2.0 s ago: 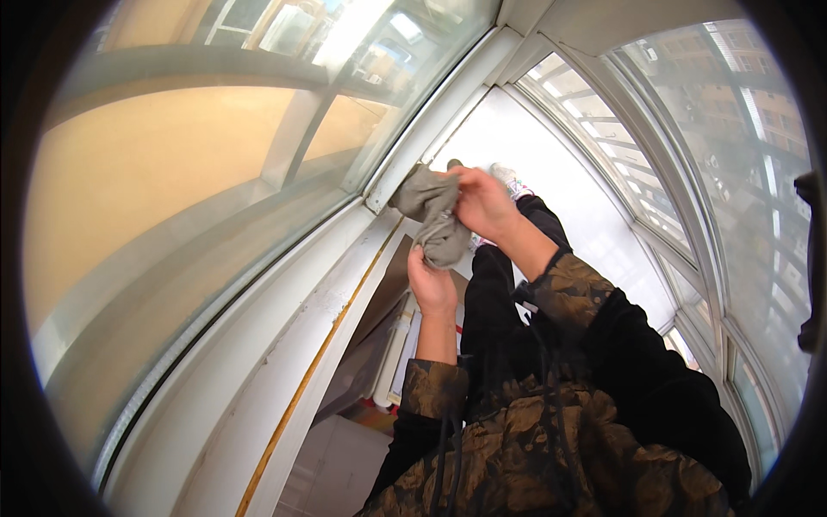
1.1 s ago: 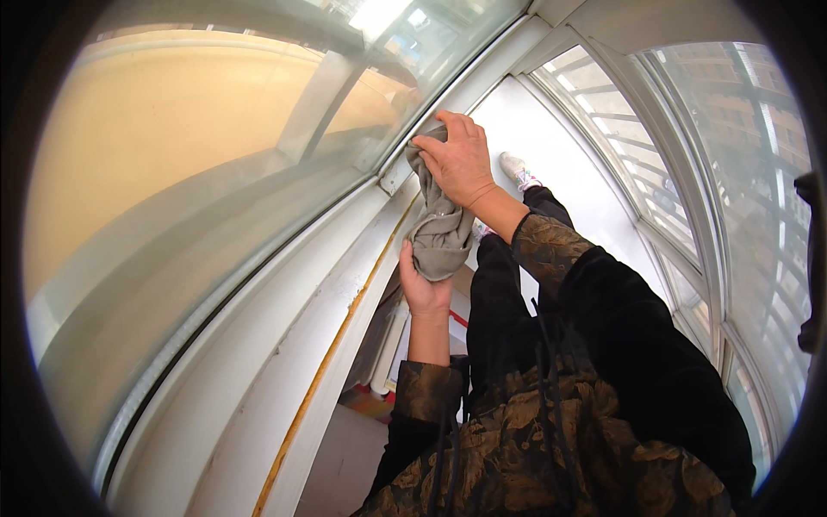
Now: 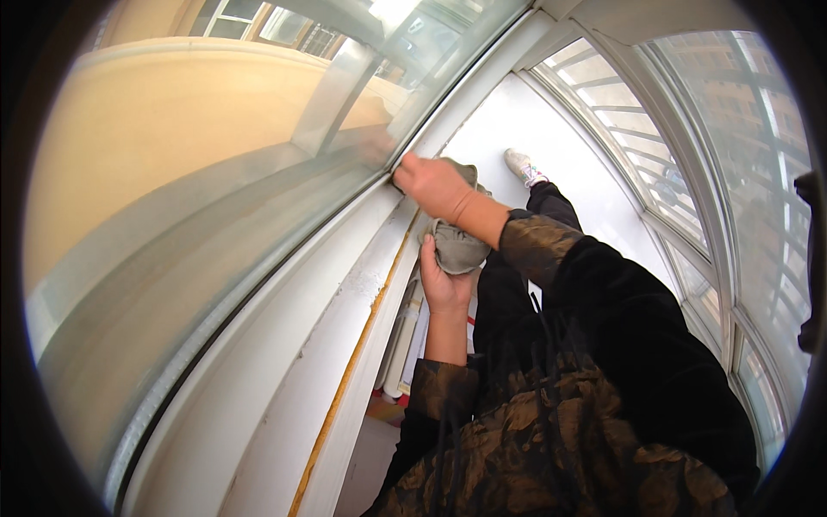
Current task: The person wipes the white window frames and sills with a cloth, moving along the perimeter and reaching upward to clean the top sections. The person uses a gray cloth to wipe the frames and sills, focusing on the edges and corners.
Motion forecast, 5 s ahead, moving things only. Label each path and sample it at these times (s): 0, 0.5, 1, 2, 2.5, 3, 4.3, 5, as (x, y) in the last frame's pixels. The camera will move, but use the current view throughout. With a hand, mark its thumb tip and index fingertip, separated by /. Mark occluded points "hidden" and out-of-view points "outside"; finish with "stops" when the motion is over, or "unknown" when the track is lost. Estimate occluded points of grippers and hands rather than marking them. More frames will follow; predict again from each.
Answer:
gray cleaning cloth: (459, 242) (456, 259) (455, 216) (500, 97) (456, 163) (429, 218) (572, 288) (673, 211)
left hand: (424, 236)/(444, 215) (423, 250)/(437, 231) (439, 233)/(450, 209) (482, 96)/(488, 88) (438, 170)/(440, 157) (429, 220)/(422, 203) (430, 274)/(507, 187) (720, 283)/(684, 169)
right hand: (411, 183)/(409, 177) (398, 187)/(394, 184) (436, 142)/(433, 138) (519, 24)/(527, 19) (456, 95)/(463, 90) (392, 181)/(395, 173) (614, 160)/(586, 138) (634, 298)/(609, 241)

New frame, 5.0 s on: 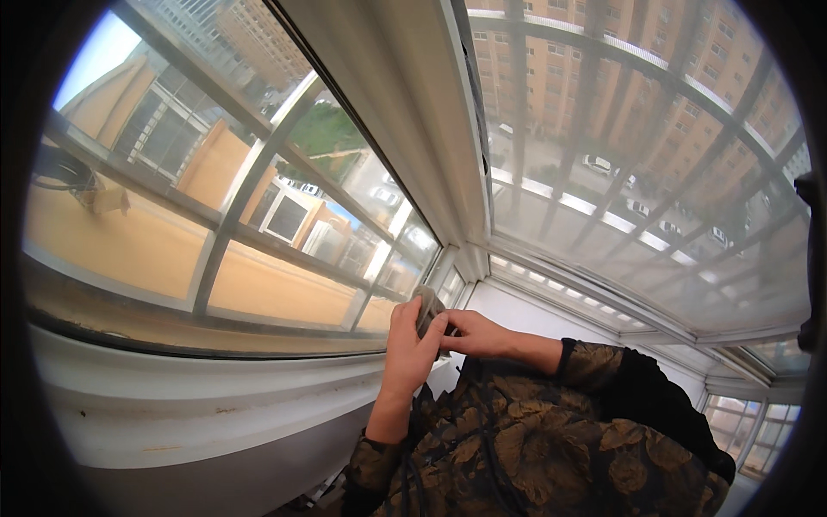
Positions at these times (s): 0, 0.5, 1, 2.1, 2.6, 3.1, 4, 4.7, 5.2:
gray cleaning cloth: (428, 310) (466, 274) (446, 222) (436, 215) (387, 129) (406, 156) outside outside outside
left hand: (440, 317)/(422, 299) (479, 314)/(466, 275) (429, 340)/(410, 309) (407, 353)/(389, 329) (411, 353)/(391, 332) (409, 368)/(389, 349) (395, 377)/(380, 357) (393, 368)/(379, 351) (381, 395)/(369, 376)
right hand: (433, 339)/(433, 332) (444, 286)/(432, 267) (423, 225)/(423, 217) (415, 234)/(418, 222) (356, 136)/(355, 115) (363, 172)/(368, 150) unknown

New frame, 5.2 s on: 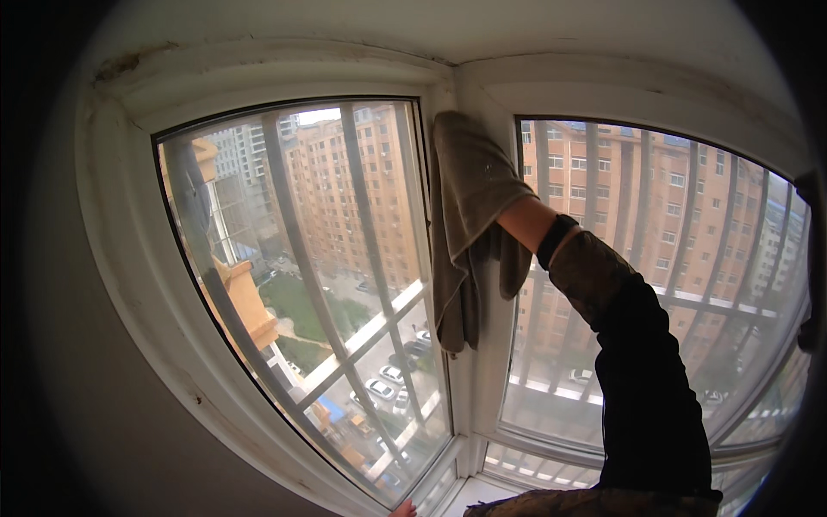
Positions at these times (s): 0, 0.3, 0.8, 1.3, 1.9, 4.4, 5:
gray cleaning cloth: (470, 211) (467, 201) (461, 185) (465, 193) (466, 204) (455, 249) (434, 269)
left hand: outside/(407, 503) (402, 505)/(404, 491) (405, 509)/(403, 495) (403, 506)/(403, 494) outside outside outside
right hand: (469, 134)/(482, 127) (443, 141)/(455, 130) (441, 137)/(452, 122) (444, 135)/(456, 130) (446, 144)/(449, 131) (480, 172)/(477, 138) (429, 210)/(434, 164)

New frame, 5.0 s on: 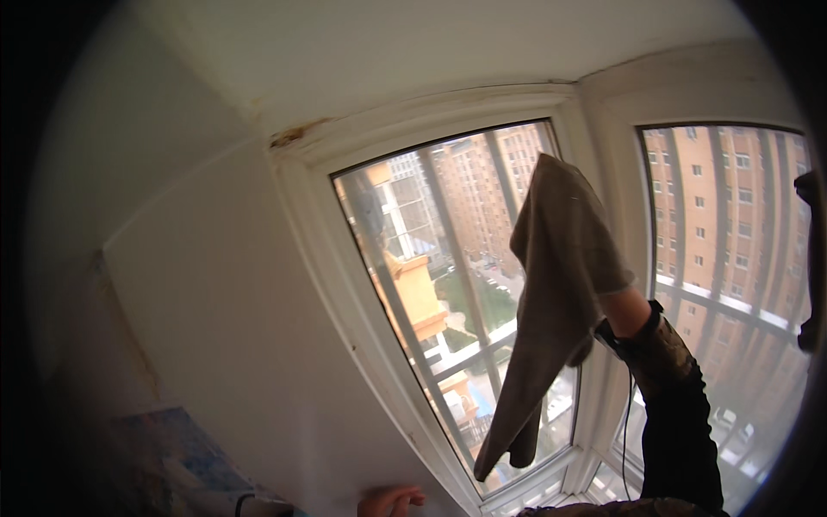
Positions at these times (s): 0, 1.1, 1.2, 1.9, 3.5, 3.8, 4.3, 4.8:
gray cleaning cloth: (558, 278) (358, 302) (361, 353) (493, 465) (604, 278) (584, 226) (597, 219) (605, 235)
left hand: (408, 496)/(415, 487) (370, 500)/(377, 494) (343, 497)/(350, 487) (457, 488)/(436, 459) (471, 459)/(499, 454) (469, 455)/(489, 448) (485, 445)/(498, 432) (484, 449)/(498, 433)
right hand: (556, 225)/(559, 183) (356, 266)/(346, 241) (354, 282)/(345, 260) (456, 469)/(467, 448) (598, 200)/(595, 183) (565, 132)/(577, 125) (570, 127)/(574, 120) (575, 136)/(577, 127)

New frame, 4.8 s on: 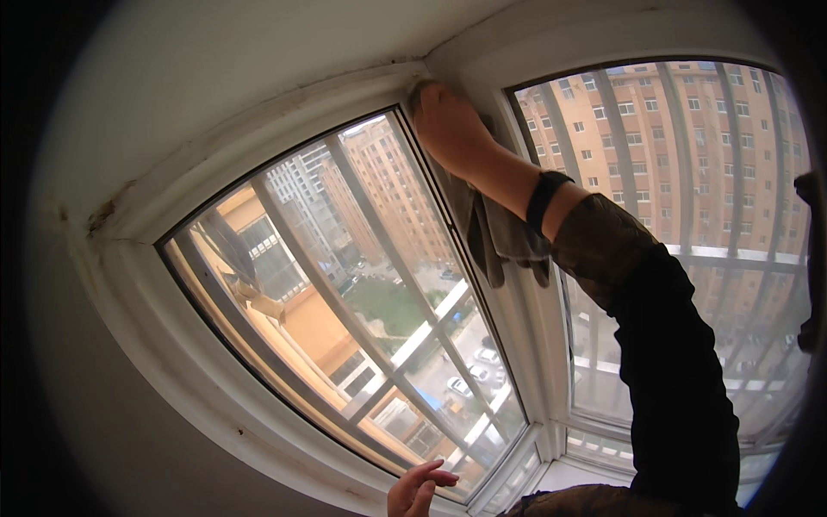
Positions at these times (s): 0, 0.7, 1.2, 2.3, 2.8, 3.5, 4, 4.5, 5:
gray cleaning cloth: (491, 217) (509, 231) (463, 202) (404, 251) (380, 268) (348, 280) (380, 251) (376, 273) (373, 251)
left hand: (432, 479)/(440, 458) (433, 479)/(440, 459) (430, 478)/(439, 459) (445, 491)/(453, 471) (446, 499)/(457, 478) (448, 499)/(458, 477) (449, 497)/(461, 477) stops
right hand: (437, 118)/(438, 108) (435, 138)/(437, 129) (414, 95)/(418, 84) (347, 118)/(356, 105) (322, 126)/(333, 116) (278, 163)/(286, 148) (313, 123)/(321, 108) (341, 136)/(360, 127) (313, 116)/(324, 105)

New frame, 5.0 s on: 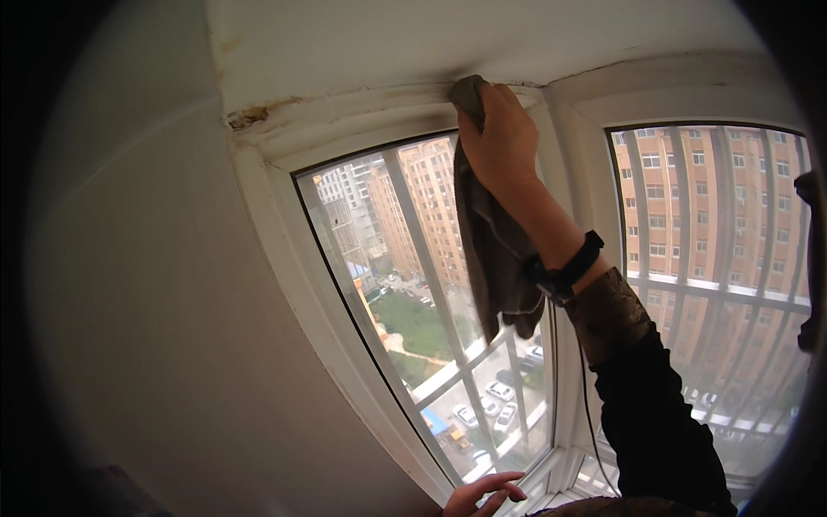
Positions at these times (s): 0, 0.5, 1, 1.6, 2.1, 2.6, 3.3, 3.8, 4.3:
gray cleaning cloth: (494, 239) (495, 240) (460, 247) (405, 294) (416, 321) (431, 310) (594, 256) (583, 239) (597, 261)
left hand: (508, 493)/(519, 475) (506, 496)/(519, 477) (507, 492)/(519, 474) (501, 485)/(515, 469) (499, 480)/(511, 465) (493, 479)/(502, 461) (491, 477)/(498, 456) (497, 481)/(502, 460) (498, 483)/(504, 459)
right hand: (463, 111)/(475, 104) (474, 108)/(488, 99) (430, 115)/(446, 104) (348, 136)/(354, 125) (329, 186)/(333, 176) (339, 191)/(337, 178) (545, 167)/(546, 160) (549, 155)/(548, 149) (559, 181)/(557, 175)

